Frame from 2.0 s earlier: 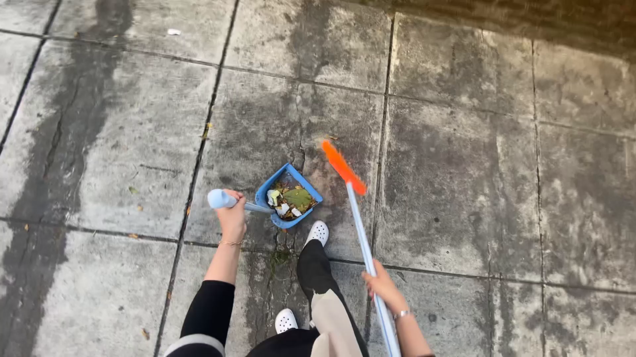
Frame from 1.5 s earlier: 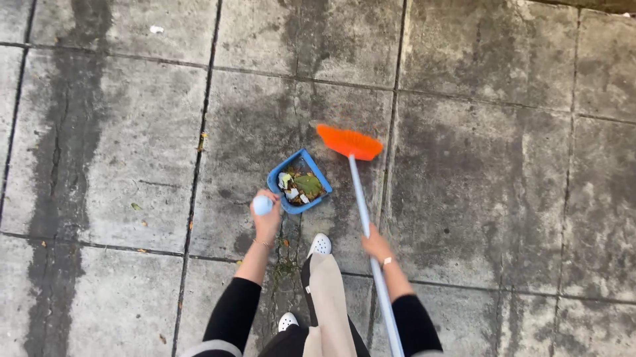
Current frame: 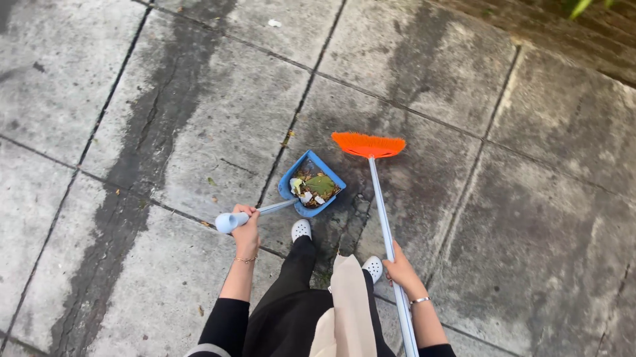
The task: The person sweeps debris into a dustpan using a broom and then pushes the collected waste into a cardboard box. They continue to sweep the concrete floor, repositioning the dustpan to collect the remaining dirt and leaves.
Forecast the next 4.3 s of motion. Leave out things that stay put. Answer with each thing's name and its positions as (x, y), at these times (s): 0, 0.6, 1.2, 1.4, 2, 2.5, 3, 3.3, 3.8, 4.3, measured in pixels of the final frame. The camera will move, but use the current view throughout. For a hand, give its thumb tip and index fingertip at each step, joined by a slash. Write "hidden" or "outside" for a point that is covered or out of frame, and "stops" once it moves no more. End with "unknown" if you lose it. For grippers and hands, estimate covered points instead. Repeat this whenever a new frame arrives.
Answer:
orange broom with pale blue handle: (370, 148) (324, 42) (280, 64) (289, 55) (278, 77) (268, 79) (253, 106) (272, 131) (259, 112) (236, 147)
blue long-handled dustpan: (311, 185) (243, 164) (225, 137) (222, 138) (219, 146) (221, 153) (219, 160) (205, 174) (205, 184) (202, 188)
left hand: (260, 211)/(250, 214) (205, 200)/(195, 202) (212, 169)/(206, 172) (215, 169)/(209, 170) (217, 171)/(210, 173) (216, 180)/(209, 180) (209, 189)/(204, 191) (199, 208)/(192, 211) stops
right hand: (383, 261)/(393, 239) (363, 134)/(368, 116) (366, 128)/(360, 108) (356, 121)/(351, 102) (347, 146)/(341, 123) (346, 150)/(340, 130) (345, 177)/(343, 163) (347, 193)/(345, 178) (350, 176)/(340, 152) (356, 194)/(338, 172)

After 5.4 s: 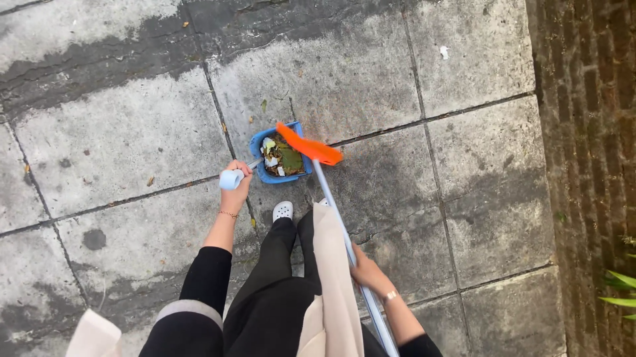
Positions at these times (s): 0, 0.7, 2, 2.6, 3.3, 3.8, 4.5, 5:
orange broom with pale blue handle: (311, 149) (282, 149) (249, 78) (246, 95) (244, 150) (240, 159) (240, 170) (208, 184)
blue long-handled dustpan: (280, 156) (258, 160) (194, 143) (187, 178) (195, 224) (187, 219) (168, 202) (162, 206)
left hand: (251, 173)/(245, 175) (225, 179)/(218, 182) (180, 179)/(175, 184) (175, 222)/(169, 230) (189, 254)/(182, 260) (168, 250)/(160, 256) (167, 221)/(162, 224) (152, 226)/(146, 229)
right hand: (349, 267)/(356, 240) (334, 275)/(337, 247) (326, 161)/(326, 148) (331, 179)/(333, 165) (331, 231)/(335, 221) (352, 253)/(352, 233) (349, 265)/(346, 244) (341, 269)/(338, 250)

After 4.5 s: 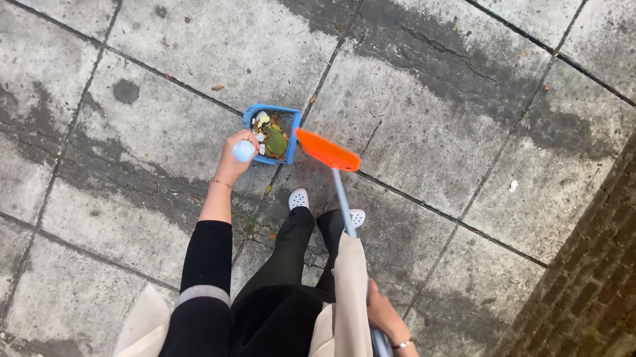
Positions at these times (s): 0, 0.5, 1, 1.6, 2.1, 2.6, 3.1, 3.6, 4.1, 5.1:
orange broom with pale blue handle: (329, 153) (287, 138) (284, 141) (302, 124) (352, 28) (320, 60) (283, 114) (303, 106) (311, 85) (241, 119)
blue long-handled dustpan: (272, 135) (263, 133) (260, 128) (253, 131) (270, 119) (279, 114) (273, 131) (266, 148) (255, 173) (204, 145)
left hand: (256, 148)/(253, 149) (240, 141)/(237, 140) (234, 130)/(229, 130) (223, 151)/(214, 153) (235, 152)/(227, 155) (262, 142)/(257, 144) (258, 146)/(253, 148) (251, 170)/(246, 173) (236, 195)/(229, 200) (185, 175)/(180, 180)
right hand: (360, 301)/(367, 280) (343, 295)/(348, 277) (330, 271)/(331, 257) (334, 236)/(343, 220) (393, 143)/(398, 131) (433, 167)/(428, 142) (411, 195)/(397, 178) (385, 194)/(386, 173) (392, 197)/(395, 184) (347, 164)/(338, 152)

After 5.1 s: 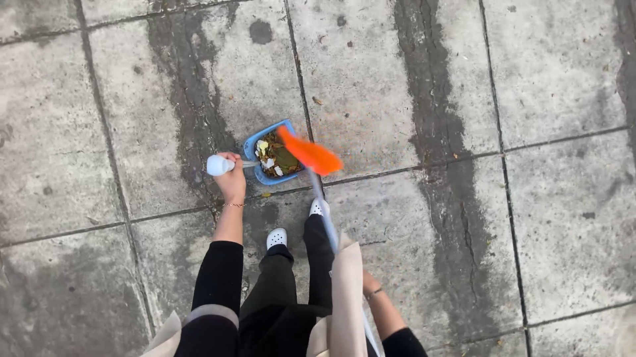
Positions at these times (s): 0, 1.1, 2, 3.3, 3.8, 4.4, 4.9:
orange broom with pale blue handle: (311, 155) (339, 65) (292, 89) outside outside outside (289, 52)
blue long-handled dustpan: (274, 155) (263, 139) (257, 105) (276, 37) (287, 38) (288, 42) (290, 55)
left hand: (239, 158)/(233, 159) (208, 156)/(196, 158) (233, 112)/(229, 108) (262, 82)/(257, 81) (283, 85)/(279, 85) (293, 79)/(288, 79) (296, 85)/(293, 85)
right hand: (340, 266)/(342, 249) (381, 184)/(388, 167) (345, 202)/(347, 179) (392, 73)/(393, 60) (419, 14)/(408, 0) (450, 8)/outside (455, 52)/(421, 41)

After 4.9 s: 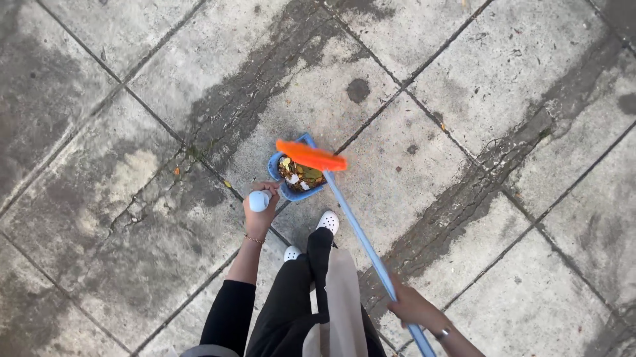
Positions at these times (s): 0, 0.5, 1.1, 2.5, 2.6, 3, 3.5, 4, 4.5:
orange broom with pale blue handle: (315, 158) (311, 165) (293, 55) (213, 71) (229, 51) (212, 154) (219, 161) (117, 154) (136, 231)
blue long-handled dustpan: (298, 173) (278, 181) (227, 157) (200, 162) (202, 163) (201, 168) (187, 181) (135, 237) (117, 266)
left hand: (277, 194)/(272, 193) (265, 210)/(260, 209) (203, 206)/(195, 211) (192, 187)/(183, 192) (194, 193)/(187, 197) (189, 188)/(184, 190) (198, 209)/(192, 213) (152, 306)/(149, 317) (124, 293)/(120, 300)
right hand: (390, 305)/(390, 264) (363, 286)/(363, 265) (359, 157)/(362, 142) (335, 139)/(324, 117) (329, 122)/(325, 100) (361, 180)/(342, 157) (339, 192)/(327, 180) (237, 171)/(230, 159) (261, 210)/(241, 197)

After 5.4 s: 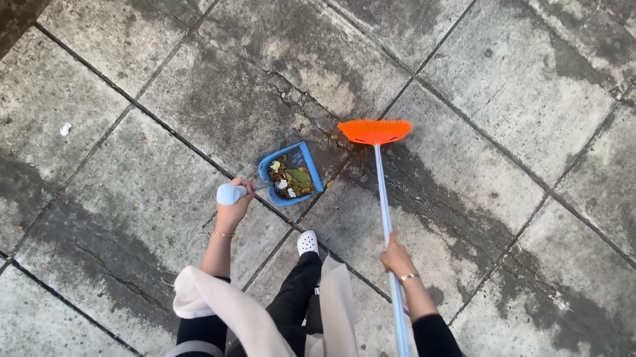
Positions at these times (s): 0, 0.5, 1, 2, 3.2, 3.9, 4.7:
orange broom with pale blue handle: (376, 133) (367, 161) (296, 187) (370, 201) (374, 204) (260, 274) (272, 281)
blue long-handled dustpan: (290, 176) (294, 178) (291, 204) (292, 242) (282, 282) (209, 338) (195, 352)
left hand: (255, 193)/(249, 195) (258, 198)/(253, 198) (253, 228)/(248, 230) (294, 260)/(294, 254) (244, 325)/(237, 333) outside outside
right hand: (385, 256)/(397, 233) (389, 319)/(401, 290) (347, 345)/(353, 314) (409, 331)/(414, 299) (415, 341)/(420, 336) outside outside

